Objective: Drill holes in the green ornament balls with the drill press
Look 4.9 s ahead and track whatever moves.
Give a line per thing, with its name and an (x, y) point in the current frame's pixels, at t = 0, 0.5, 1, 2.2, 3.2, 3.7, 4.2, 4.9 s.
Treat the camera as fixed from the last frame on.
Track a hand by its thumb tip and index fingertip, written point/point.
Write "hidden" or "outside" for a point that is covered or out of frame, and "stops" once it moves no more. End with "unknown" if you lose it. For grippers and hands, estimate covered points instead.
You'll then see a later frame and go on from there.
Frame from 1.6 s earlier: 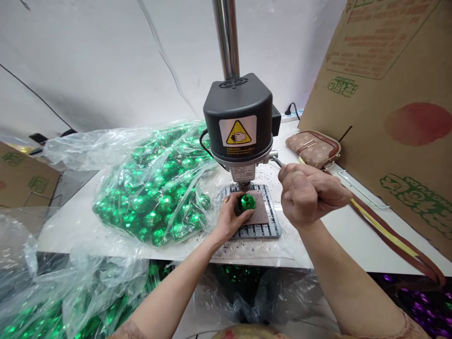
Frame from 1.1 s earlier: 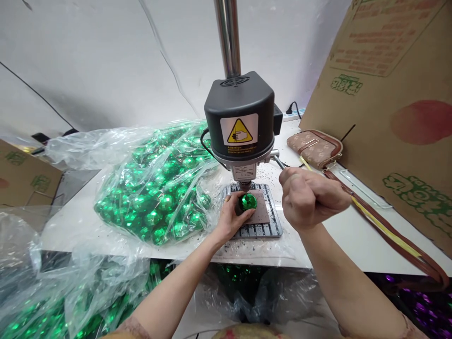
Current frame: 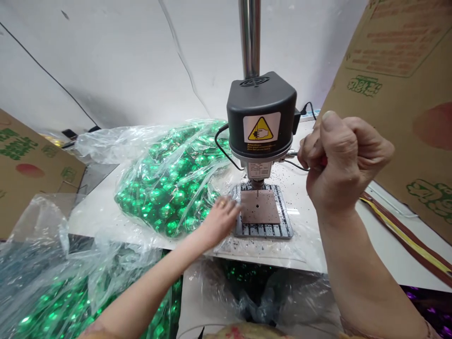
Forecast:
shiny green ornament ball: hidden (217, 195) (217, 195) (247, 202) (255, 200) stops
left hand: (234, 222)/(242, 215) (216, 195)/(212, 191) (206, 205)/(216, 200) (252, 207)/(246, 192) (261, 208)/(255, 191) (262, 208)/(257, 192) stops
right hand: (323, 118)/(323, 162) (323, 124)/(320, 167) (322, 128)/(319, 170) (327, 137)/(318, 174) (322, 132)/(320, 172) (322, 129)/(320, 171) (321, 147)/(321, 187) (315, 161)/(319, 194)

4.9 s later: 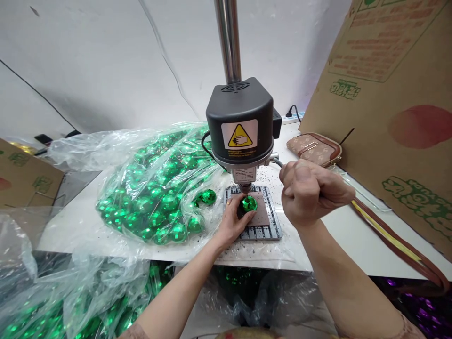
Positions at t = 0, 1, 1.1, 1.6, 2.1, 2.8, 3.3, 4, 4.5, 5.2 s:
shiny green ornament ball: (248, 204) (247, 205) (247, 204) (260, 289) hidden hidden hidden hidden hidden hidden
shiny green ornament ball: (208, 198) (208, 198) (208, 198) (208, 198) (208, 193) (239, 201) (247, 205) stops
left hand: (253, 209)/(248, 195) (253, 209)/(248, 195) (252, 208)/(245, 194) (254, 305)/(272, 299) (210, 199)/(216, 190) (241, 201)/(234, 193) (252, 211)/(244, 195) stops
right hand: (294, 167)/(301, 199) (293, 156)/(300, 192) (295, 133)/(299, 174) (298, 119)/(301, 165) (300, 128)/(300, 170) (300, 131)/(299, 173) (300, 134)/(299, 172) (300, 151)/(298, 188) (297, 168)/(302, 195) (288, 174)/(304, 203)

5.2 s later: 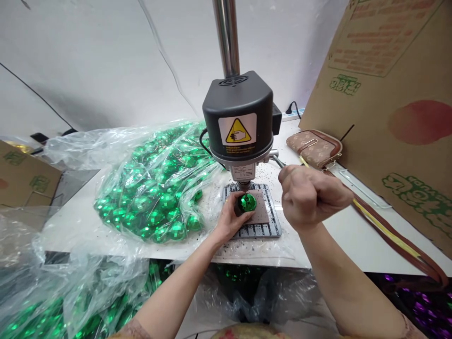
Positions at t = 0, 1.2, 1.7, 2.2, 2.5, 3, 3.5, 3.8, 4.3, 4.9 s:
drill press feed lever: (280, 164) (275, 158) (276, 160) (279, 158) (280, 158) (280, 158) (279, 155) (279, 157) (279, 160) (280, 163)
shiny green ornament ball: (197, 197) (201, 194) (222, 193) (239, 201) (240, 198) (245, 201) stops
left hand: (253, 210)/(245, 194) (206, 202)/(214, 198) (223, 192)/(222, 181) (238, 199)/(235, 190) (243, 202)/(235, 187) (249, 208)/(242, 193) (253, 208)/(247, 194) stops
right hand: (288, 171)/(303, 200) (301, 131)/(300, 172) (300, 138)/(298, 175) (301, 141)/(297, 177) (299, 140)/(295, 178) (299, 137)/(297, 176) (295, 112)/(297, 160) (296, 137)/(295, 178) (297, 160)/(303, 194) (290, 174)/(302, 201)

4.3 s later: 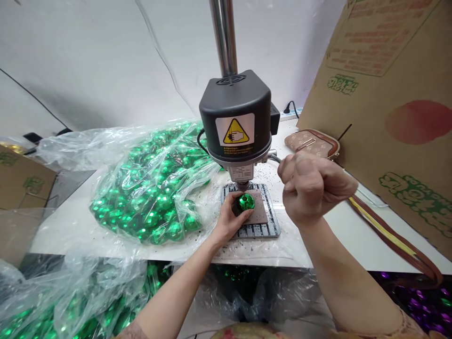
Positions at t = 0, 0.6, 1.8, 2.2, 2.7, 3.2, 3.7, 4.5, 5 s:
shiny green ornament ball: (246, 202) (246, 203) (261, 274) (261, 288) hidden hidden hidden hidden hidden
shiny green ornament ball: hidden hidden hidden hidden hidden (206, 173) (213, 184) (235, 198) (238, 197)
left hand: (252, 209)/(244, 194) (252, 209)/(243, 195) (259, 284)/(269, 280) (259, 310)/(268, 303) (219, 212)/(229, 210) (203, 185)/(211, 180) (219, 187)/(217, 175) (236, 201)/(239, 188) (241, 203)/(236, 188)
right hand: (296, 160)/(302, 195) (289, 175)/(301, 202) (296, 112)/(300, 160) (296, 116)/(301, 163) (295, 119)/(297, 164) (297, 121)/(297, 166) (297, 125)/(296, 170) (300, 129)/(296, 171) (301, 130)/(297, 173)

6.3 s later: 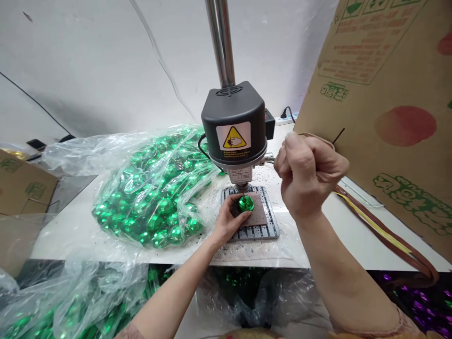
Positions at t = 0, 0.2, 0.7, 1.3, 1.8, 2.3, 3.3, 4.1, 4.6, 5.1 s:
shiny green ornament ball: (245, 204) (245, 205) (245, 204) (246, 204) (263, 289) hidden hidden hidden hidden hidden
shiny green ornament ball: hidden hidden hidden hidden hidden hidden (210, 180) (228, 197) (237, 200) (243, 200)
left hand: (252, 210)/(243, 196) (252, 210)/(243, 196) (251, 211)/(243, 197) (251, 211)/(243, 197) (260, 296)/(271, 292) (216, 210)/(225, 209) (214, 185)/(215, 175) (234, 199)/(228, 192) (237, 200)/(235, 195) (246, 206)/(242, 191)
right hand: (287, 133)/(287, 174) (290, 150)/(289, 186) (286, 175)/(294, 200) (284, 167)/(295, 198) (287, 129)/(293, 168) (289, 136)/(291, 172) (288, 140)/(287, 175) (291, 144)/(289, 178) stops

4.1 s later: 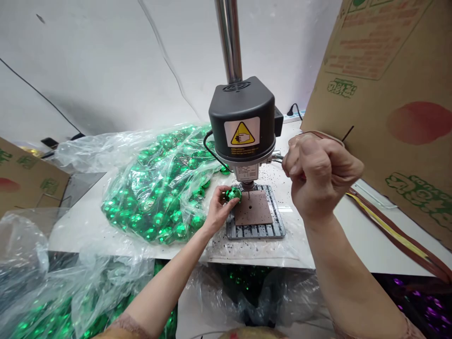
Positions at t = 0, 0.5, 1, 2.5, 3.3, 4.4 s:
shiny green ornament ball: (233, 195) (242, 198) (248, 199) (251, 203) (250, 203) (260, 288)
left hand: (240, 197)/(233, 190) (242, 198)/(240, 193) (251, 204)/(247, 189) (256, 212)/(248, 195) (256, 212)/(247, 195) (258, 297)/(272, 289)
right hand: (302, 140)/(299, 176) (303, 140)/(301, 177) (303, 140)/(300, 177) (299, 155)/(306, 189) (291, 177)/(304, 201) (296, 111)/(302, 156)

